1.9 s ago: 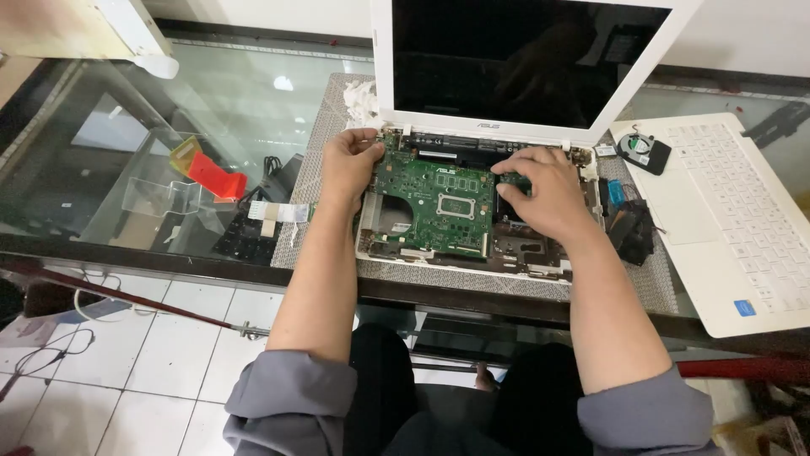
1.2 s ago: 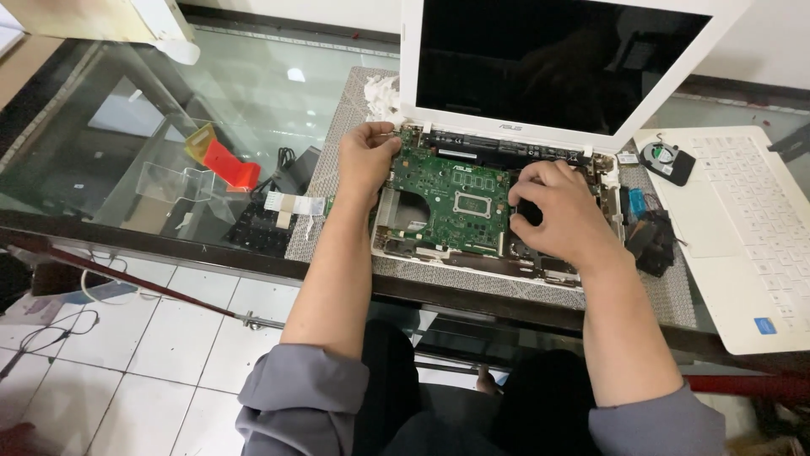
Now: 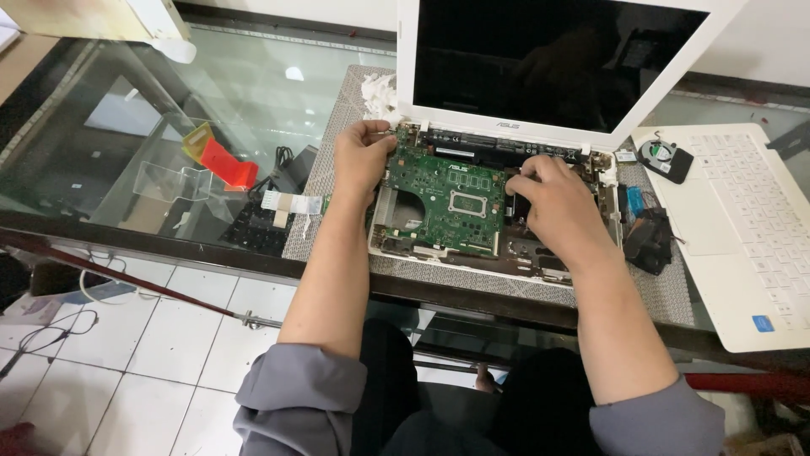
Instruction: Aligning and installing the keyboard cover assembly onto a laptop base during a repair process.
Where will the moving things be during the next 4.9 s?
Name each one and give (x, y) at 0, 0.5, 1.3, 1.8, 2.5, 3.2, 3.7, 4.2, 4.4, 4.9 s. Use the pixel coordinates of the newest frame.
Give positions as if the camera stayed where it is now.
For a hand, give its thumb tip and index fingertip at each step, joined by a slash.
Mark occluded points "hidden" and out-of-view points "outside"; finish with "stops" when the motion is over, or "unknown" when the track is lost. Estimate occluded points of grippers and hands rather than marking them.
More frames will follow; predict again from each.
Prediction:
right hand: (540, 194)/(515, 197) (546, 193)/(515, 185) (518, 185)/(508, 169) (475, 268)/(492, 182) (630, 166)/(635, 152) (624, 196)/(627, 186) (623, 216)/(617, 187) (621, 228)/(615, 184) (618, 230)/(615, 190) (620, 229)/(625, 194)

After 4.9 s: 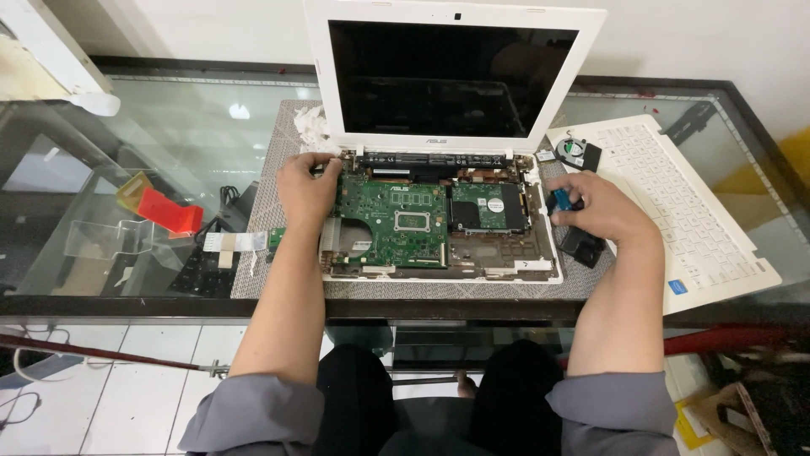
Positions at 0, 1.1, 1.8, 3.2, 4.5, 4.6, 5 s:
crumpled white tissue: (311, 125) (311, 125) (311, 125) (309, 121) (314, 143) (308, 145) (275, 139)
left hand: (337, 163)/(331, 160) (339, 162)/(333, 160) (337, 164)/(330, 160) (316, 137)/(298, 112) (326, 156)/(311, 134) (306, 154)/(305, 135) (270, 149)/(260, 130)
right hand: (553, 223)/(552, 190) (546, 192)/(548, 182) (573, 164)/(582, 155) (546, 189)/(555, 185) (551, 185)/(554, 180) (552, 185)/(555, 178) (604, 173)/(600, 162)

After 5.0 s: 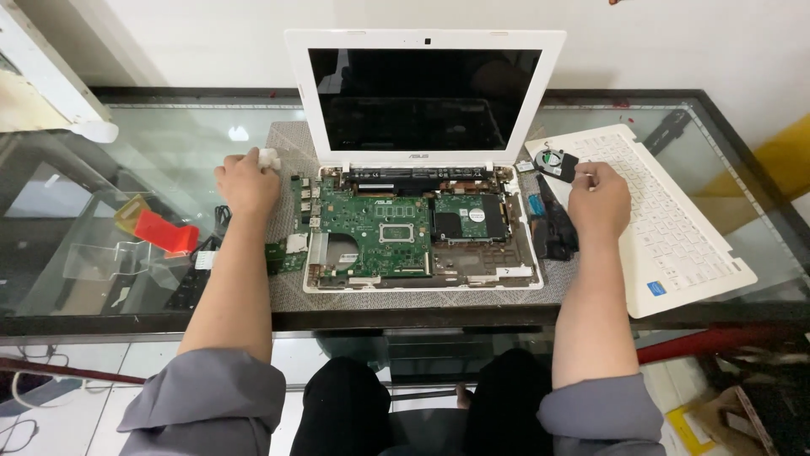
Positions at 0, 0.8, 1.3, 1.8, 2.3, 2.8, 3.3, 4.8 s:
crumpled white tissue: (267, 160) (247, 157) stops
small wireless card with white label: (524, 166) (524, 166) (524, 166) (529, 172) (526, 159) (457, 205) (463, 210) (451, 222)
left hand: (263, 169)/(254, 152) (384, 281)/(320, 225) (394, 297)/(327, 227) (394, 291)/(333, 233) (365, 257)/(340, 236) (454, 217)/(445, 194) (459, 224)/(456, 193) (465, 237)/(450, 213)
right hand: (584, 181)/(579, 171) (563, 193)/(574, 171) (532, 178)/(528, 163) (529, 176)/(532, 168) (528, 157)/(536, 149) (466, 216)/(463, 200) (472, 205)/(467, 197) (465, 232)/(455, 211)

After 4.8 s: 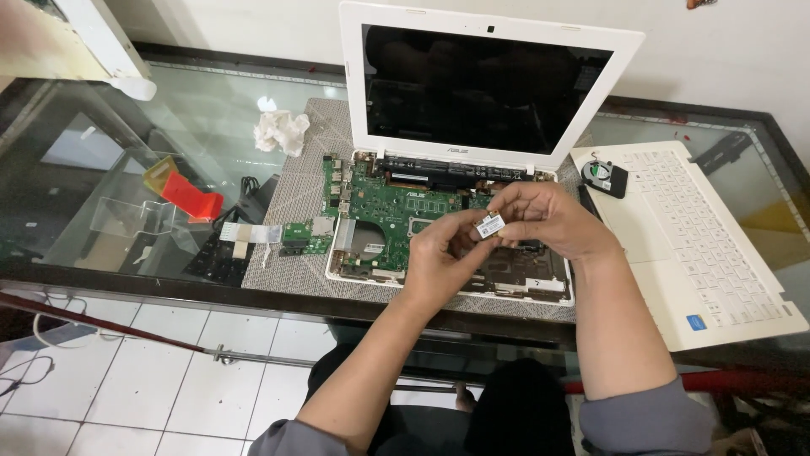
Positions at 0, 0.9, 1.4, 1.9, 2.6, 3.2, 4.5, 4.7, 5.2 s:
small wireless card with white label: (490, 225) (496, 228) (515, 200) (538, 163) (540, 162) (542, 160) (507, 215) stops
left hand: (497, 242)/(485, 215) (495, 245)/(495, 220) (494, 233)/(484, 207) (361, 143)/(345, 126) (362, 133)/(345, 123) (363, 131)/(360, 132) stops
right hand: (498, 236)/(490, 213) (488, 237)/(488, 229) (508, 202)/(509, 198) (537, 165)/(541, 154) (544, 164)/(547, 153) (548, 161)/(550, 151) (513, 214)/(513, 205) (514, 217)/(514, 206) (605, 179)/(616, 165)

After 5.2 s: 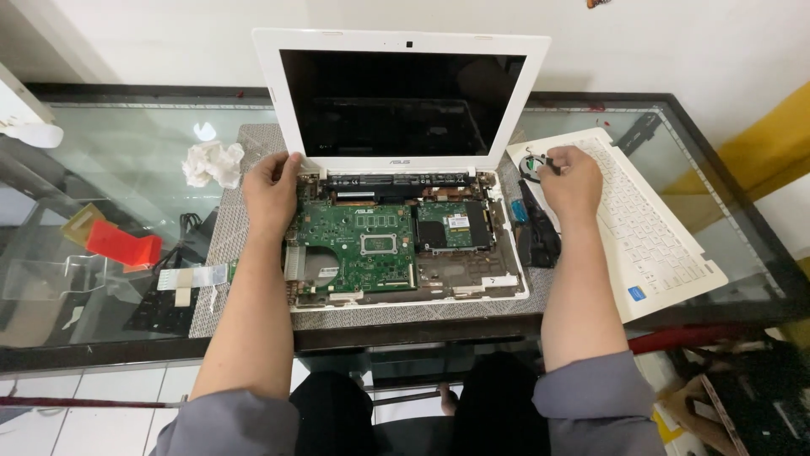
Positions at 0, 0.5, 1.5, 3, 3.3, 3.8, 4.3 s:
black laptop cooling fan: (538, 168) (525, 166) (530, 146) (393, 159) (392, 158) (400, 165) (384, 175)
left hand: (298, 154)/(296, 156) (297, 157)/(295, 158) (292, 155)/(285, 149) (405, 173)/(406, 160) (408, 172)/(407, 161) (404, 170)/(406, 159) (417, 176)/(408, 169)
right hand: (542, 171)/(549, 157) (523, 188)/(546, 158) (546, 135)/(537, 149) (427, 173)/(415, 158) (421, 179)/(409, 160) (437, 168)/(438, 149) (423, 177)/(420, 161)

